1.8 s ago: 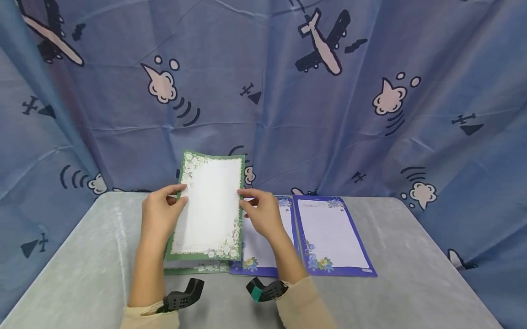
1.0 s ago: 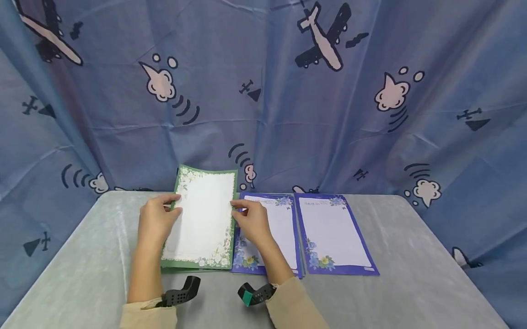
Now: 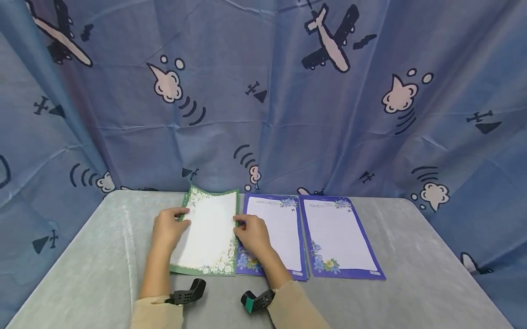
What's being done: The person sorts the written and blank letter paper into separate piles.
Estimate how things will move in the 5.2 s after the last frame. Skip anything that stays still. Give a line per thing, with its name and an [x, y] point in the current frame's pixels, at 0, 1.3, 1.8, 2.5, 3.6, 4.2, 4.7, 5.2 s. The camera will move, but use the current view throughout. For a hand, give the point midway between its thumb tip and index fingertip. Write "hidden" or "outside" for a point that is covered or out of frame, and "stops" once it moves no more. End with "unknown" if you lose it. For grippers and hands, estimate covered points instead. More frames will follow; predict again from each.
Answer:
left hand: [198, 215] [195, 220] [198, 216] [247, 216] [257, 225] [257, 226] [257, 225] [258, 218]
right hand: [244, 223] [238, 222] [240, 217] [276, 221] [306, 226] [304, 225] [306, 223] [310, 218]

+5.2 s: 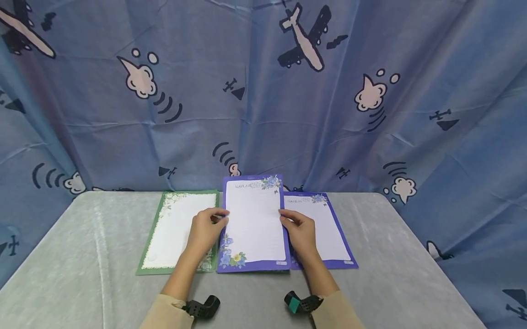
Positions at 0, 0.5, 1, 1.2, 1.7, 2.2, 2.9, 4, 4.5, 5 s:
purple-bordered letter paper: [254, 223] [253, 220] [258, 218] [263, 219] [284, 212] [313, 207] [317, 216] [312, 230] stops
left hand: [238, 216] [239, 211] [241, 208] [246, 207] [264, 201] [294, 197] [299, 207] [296, 223] [296, 224] [294, 221]
right hand: [289, 213] [290, 210] [293, 207] [299, 205] [320, 199] [352, 197] [354, 203] [346, 218] stops

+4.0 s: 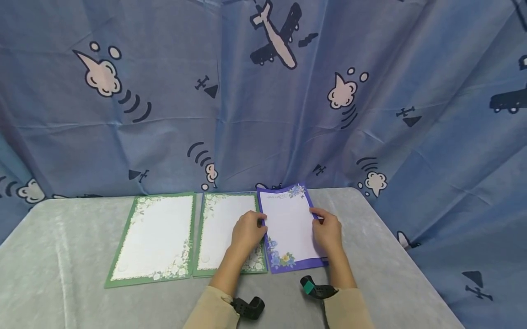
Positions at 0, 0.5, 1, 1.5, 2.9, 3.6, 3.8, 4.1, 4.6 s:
left hand: [275, 222] [275, 223] [273, 219] [274, 222] [240, 216] [213, 222] stops
right hand: [323, 214] [322, 215] [322, 217] [323, 217] [309, 202] [285, 207] [276, 210] [268, 217] [263, 221]

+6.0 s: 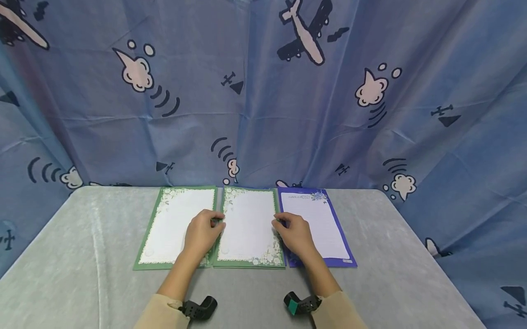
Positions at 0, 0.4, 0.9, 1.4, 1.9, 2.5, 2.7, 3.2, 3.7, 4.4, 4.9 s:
green-bordered letter paper: [249, 226] [248, 225] [248, 225] [249, 222] [250, 220] [246, 215] [245, 213] [232, 204] [199, 201] [178, 205] [180, 218]
left hand: [234, 221] [234, 221] [234, 221] [234, 219] [235, 214] [233, 207] [231, 202] [217, 194] [187, 187] [166, 188] [168, 201]
right hand: [283, 218] [281, 217] [281, 220] [284, 219] [285, 216] [283, 211] [282, 208] [269, 199] [234, 197] [215, 200] [216, 213]

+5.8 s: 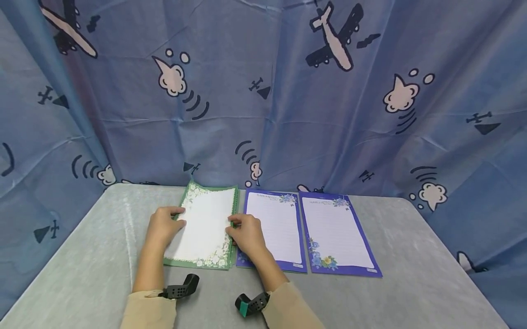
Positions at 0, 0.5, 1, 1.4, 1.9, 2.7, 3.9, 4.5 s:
left hand: [194, 215] [195, 218] [193, 217] [195, 211] [227, 207] [258, 221] [255, 217] [254, 220]
right hand: [236, 224] [237, 225] [237, 224] [253, 215] [286, 215] [303, 222] stops

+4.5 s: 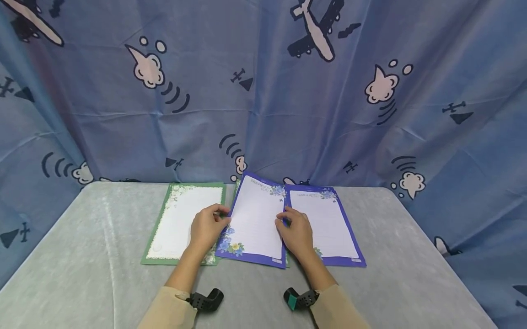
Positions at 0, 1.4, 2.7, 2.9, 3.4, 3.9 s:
purple-bordered letter paper: [256, 220] [260, 211] [297, 197] [311, 194] [334, 196] [333, 203]
left hand: [239, 215] [243, 207] [275, 188] [291, 183] [316, 189] [312, 196]
right hand: [286, 217] [297, 207] [339, 184] [351, 181] [373, 183] [371, 187]

